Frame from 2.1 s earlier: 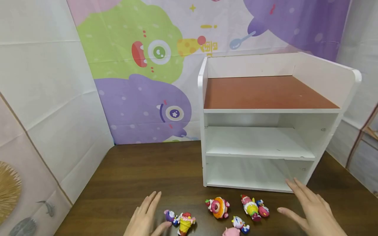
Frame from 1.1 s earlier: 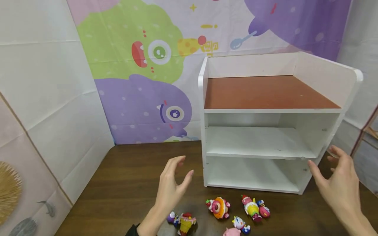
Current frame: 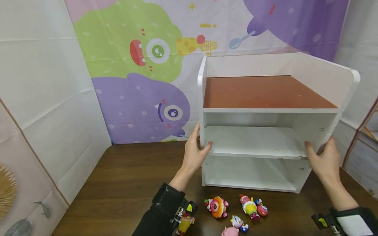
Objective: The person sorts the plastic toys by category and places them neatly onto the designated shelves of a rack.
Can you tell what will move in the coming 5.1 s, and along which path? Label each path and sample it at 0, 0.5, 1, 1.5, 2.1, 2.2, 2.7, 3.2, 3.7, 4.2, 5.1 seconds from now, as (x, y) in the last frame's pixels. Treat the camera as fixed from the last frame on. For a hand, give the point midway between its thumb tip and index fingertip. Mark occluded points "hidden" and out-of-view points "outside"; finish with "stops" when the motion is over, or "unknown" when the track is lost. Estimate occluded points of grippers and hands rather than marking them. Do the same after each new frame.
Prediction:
white shelf rack with brown top: (265, 121) (265, 121) (265, 121) (260, 122) (241, 121) (238, 121) (225, 121) (217, 121) (212, 121) stops
left hand: (202, 131) (201, 131) (201, 131) (199, 131) (185, 134) (183, 134) (174, 136) (167, 137) (163, 140) stops
right hand: (307, 139) (308, 139) (308, 138) (304, 139) (286, 136) (284, 135) (270, 133) (262, 132) (257, 132) (258, 133) (259, 162)

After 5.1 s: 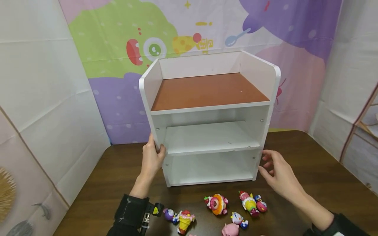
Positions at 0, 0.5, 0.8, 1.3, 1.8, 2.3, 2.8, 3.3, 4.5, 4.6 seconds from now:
blue Doraemon figurine with pink hat: (261, 205) (261, 205) (261, 205) (261, 205) (260, 205) (260, 205) (260, 202) (260, 195) (260, 152) (259, 147)
right hand: (256, 158) (252, 189) (251, 195) (251, 199) (251, 201) (251, 201) (251, 198) (251, 191) (249, 151) (250, 148)

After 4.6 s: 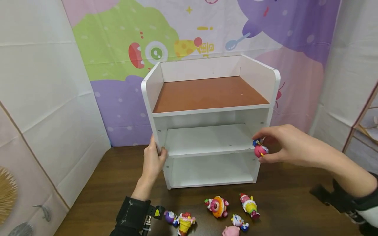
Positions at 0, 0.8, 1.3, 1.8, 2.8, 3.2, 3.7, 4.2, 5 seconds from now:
blue Doraemon figurine with pink hat: (260, 149) (254, 111) (247, 99) (244, 93) (240, 91) (240, 91) (234, 92) stops
right hand: (250, 149) (245, 114) (239, 102) (236, 95) (234, 91) (234, 92) (234, 90) (231, 89) (225, 93)

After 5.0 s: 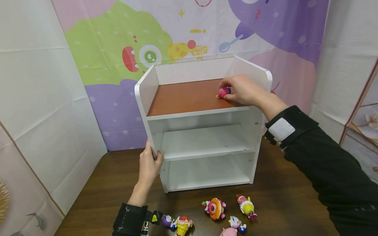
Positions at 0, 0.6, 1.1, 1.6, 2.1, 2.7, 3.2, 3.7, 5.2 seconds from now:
right hand: (219, 94) (220, 89) (221, 91) (221, 90) (221, 87) (220, 89) (224, 87) (226, 88) (226, 89)

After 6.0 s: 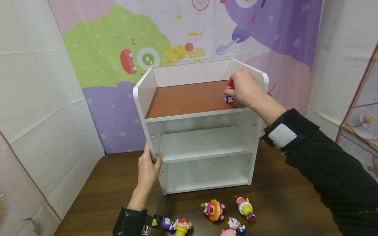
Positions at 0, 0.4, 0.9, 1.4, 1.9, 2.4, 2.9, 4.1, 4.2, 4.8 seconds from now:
blue Doraemon figurine with pink hat: (229, 94) (229, 94) (230, 92) (233, 89) (234, 85) (232, 87) stops
right hand: (223, 92) (224, 90) (223, 92) (227, 89) (228, 84) (226, 87) (227, 85) (223, 145) (223, 154) (222, 200)

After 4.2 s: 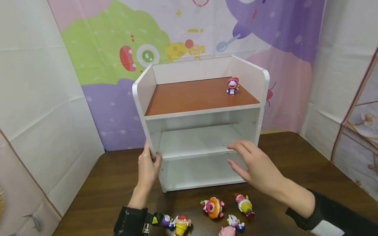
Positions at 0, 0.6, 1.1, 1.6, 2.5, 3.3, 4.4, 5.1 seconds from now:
blue Doraemon figurine with white hood: (235, 222) (235, 222) (235, 222) (233, 222) (234, 223) (235, 190) (222, 118) (213, 91)
right hand: (223, 152) (222, 198) (228, 214) (227, 216) (228, 221) (226, 190) (215, 122) (208, 96)

